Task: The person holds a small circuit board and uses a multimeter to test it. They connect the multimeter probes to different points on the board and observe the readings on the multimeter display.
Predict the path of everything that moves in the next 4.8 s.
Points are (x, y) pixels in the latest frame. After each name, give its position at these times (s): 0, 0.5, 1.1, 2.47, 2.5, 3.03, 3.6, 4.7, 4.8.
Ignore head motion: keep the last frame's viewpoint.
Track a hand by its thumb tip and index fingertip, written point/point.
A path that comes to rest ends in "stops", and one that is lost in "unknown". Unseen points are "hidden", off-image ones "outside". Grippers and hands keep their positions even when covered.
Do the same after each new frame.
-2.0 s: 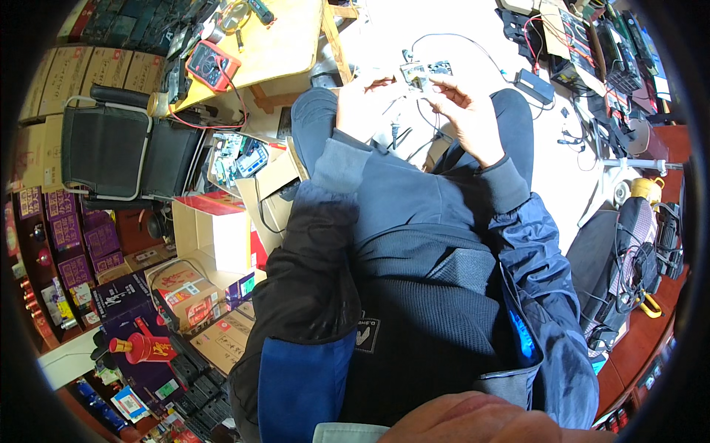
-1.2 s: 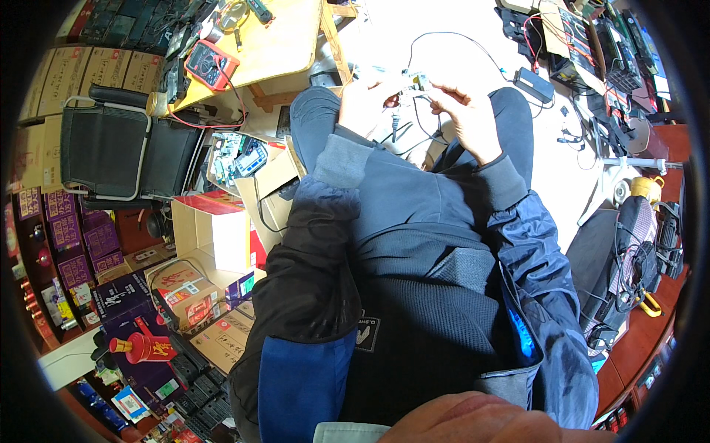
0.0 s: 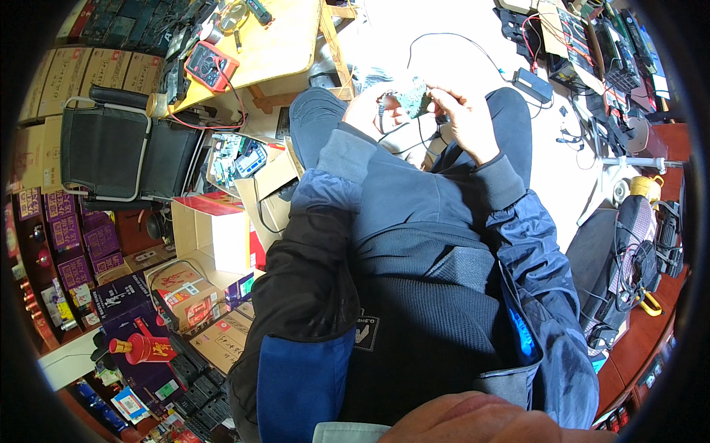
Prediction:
green circuit board with attached cables: (410, 96) (374, 59) (270, 32) (266, 38) (267, 38) (289, 37) stops
left hand: (387, 84)/(399, 88) (333, 56)/(349, 56) (271, 53)/(287, 45) (290, 71)/(296, 70) (292, 71)/(298, 68) (301, 80)/(294, 68) (219, 78)/(220, 81) (234, 64)/(220, 72) (233, 63)/(219, 71)
right hand: (436, 95)/(427, 89) (444, 84)/(441, 71) (413, 80)/(409, 69) outside outside (342, 6)/outside (362, 13)/(364, 17) (347, 20)/(348, 23) (345, 21)/(347, 25)

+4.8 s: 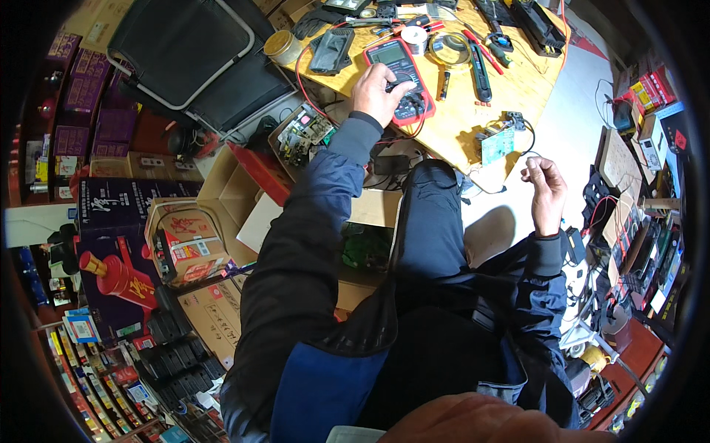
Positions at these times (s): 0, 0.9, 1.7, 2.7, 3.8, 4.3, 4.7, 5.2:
multimeter probe with red lead: (368, 22) (368, 22) (379, 10) (485, 223) (485, 226) (471, 146) (449, 141) (443, 149)
multimeter probe with black lead: hidden hidden hidden (487, 240) (508, 235) (506, 167) (514, 160) (494, 146)
left hand: (410, 86)/(391, 81) (318, 69)/(309, 62) (363, 17)/(365, 11) (486, 243)/(498, 231) (487, 233)/(503, 202) (460, 135)/(467, 130) (443, 134)/(452, 127) (449, 153)/(460, 138)
right hand: (533, 164)/(530, 164) (546, 166)/(540, 165) (557, 191)/(554, 190) (493, 251)/(494, 222) (499, 223)/(514, 211) (469, 177)/(514, 148) (486, 167)/(522, 140) (472, 169)/(499, 118)

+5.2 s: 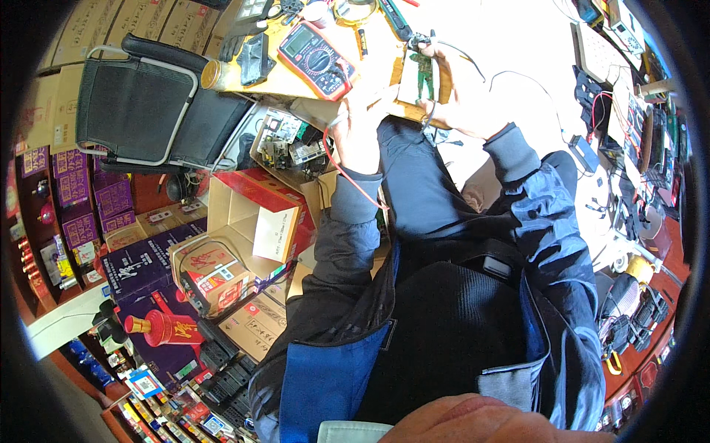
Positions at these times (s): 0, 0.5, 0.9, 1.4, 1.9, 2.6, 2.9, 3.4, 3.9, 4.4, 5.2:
multimeter probe with red lead: (364, 107) (356, 113) (350, 112) (359, 106) stops
multimeter probe with black lead: (436, 80) (465, 77) (468, 120) (447, 114) (440, 109) stops
left hand: (383, 107)/(386, 89) (374, 111)/(376, 98) (365, 105)/(359, 91) (351, 97)/(359, 85) (364, 103)/(364, 88) (351, 98)/(360, 87) (365, 101)/(364, 87) (363, 101)/(363, 89) (354, 101)/(360, 88) (352, 100)/(360, 89) (364, 103)/(366, 91)
right hand: (422, 112)/(431, 50) (438, 105)/(453, 67) (458, 122)/(449, 106) (439, 115)/(434, 108) (426, 107)/(422, 101) (422, 106)/(419, 101) (425, 104)/(423, 98) (425, 106)/(422, 103) stops

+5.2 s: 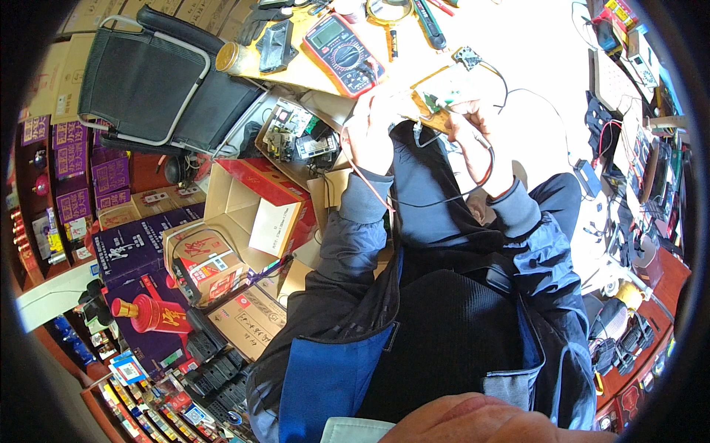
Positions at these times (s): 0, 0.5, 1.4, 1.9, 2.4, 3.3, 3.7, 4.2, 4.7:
multimeter probe with black lead: (467, 123) (466, 123) (467, 120) (466, 120) (466, 119) (468, 118) (468, 118) (468, 118) (497, 94)
left hand: (390, 107)/(393, 94) (383, 101)/(389, 92) (388, 107)/(394, 94) (392, 108)/(399, 96) (386, 103)/(392, 93) (396, 109)/(398, 96) (391, 107)/(397, 97) (390, 105)/(395, 95) (372, 110)/(377, 98)
right hand: (453, 123)/(451, 114) (453, 121)/(449, 115) (457, 117)/(451, 110) (454, 117)/(450, 110) (453, 118)/(448, 110) (455, 111)/(451, 109) (455, 113)/(450, 107) (455, 112)/(450, 106) (494, 108)/(490, 91)

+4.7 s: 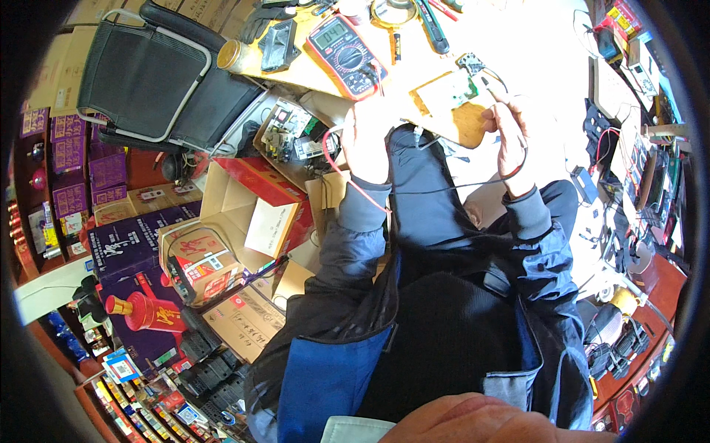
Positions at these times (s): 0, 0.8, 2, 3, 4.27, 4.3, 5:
green circuit board with attached cables: (446, 92) (456, 104) (472, 113) (463, 110) (464, 111) (463, 110) (474, 124)
multimeter probe with red lead: (375, 112) (421, 99) (440, 134) (405, 127) (406, 129) (406, 130) (419, 172)
multimeter probe with black lead: (499, 100) (516, 107) (528, 120) (500, 121) (518, 127) (517, 125) (527, 126)
left hand: (374, 112)/(379, 101) (428, 115)/(423, 110) (448, 136)/(449, 117) (422, 128)/(415, 113) (427, 123)/(427, 112) (428, 125)/(428, 114) (444, 164)/(443, 148)
right hand: (495, 114)/(491, 97) (504, 124)/(513, 100) (520, 133)/(526, 114) (506, 136)/(500, 128) (502, 131)/(504, 110) (503, 125)/(508, 101) (516, 129)/(520, 108)

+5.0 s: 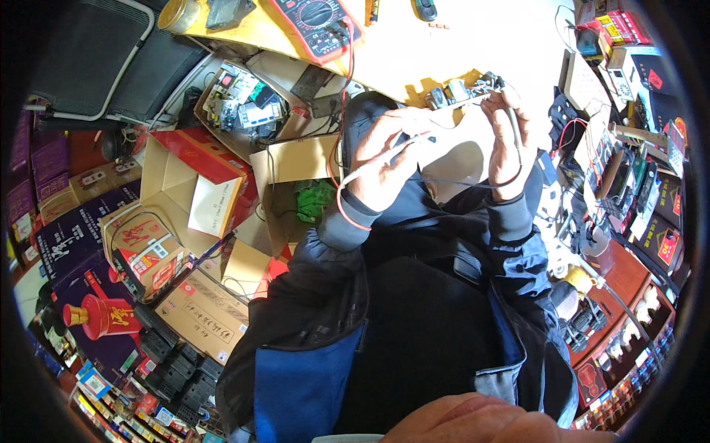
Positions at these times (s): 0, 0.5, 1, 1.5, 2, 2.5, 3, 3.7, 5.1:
green circuit board with attached cables: (455, 104) (454, 102) (450, 88) (448, 91) (439, 85) (435, 82) (446, 84) stops
multimeter probe with red lead: (388, 154) (387, 152) (383, 126) (383, 118) (366, 97) (365, 96) (372, 96) stops
multimeter probe with black lead: (511, 114) (509, 114) (500, 108) (492, 106) (485, 98) (479, 95) (490, 100) (478, 114) (482, 118)
left hand: (418, 147)/(420, 129) (420, 144)/(419, 122) (410, 118)/(409, 102) (411, 113)/(409, 100) (396, 84)/(397, 65) (398, 90)/(404, 75) (405, 86)/(411, 74) (405, 86)/(407, 73) (403, 86)/(406, 78)
right hand: (500, 116)/(506, 94) (499, 116)/(505, 95) (479, 104)/(490, 78) (471, 105)/(482, 78) (465, 97)/(475, 67) (457, 95)/(471, 66) (473, 96)/(469, 74) (477, 111)/(452, 104) (483, 116)/(459, 104)

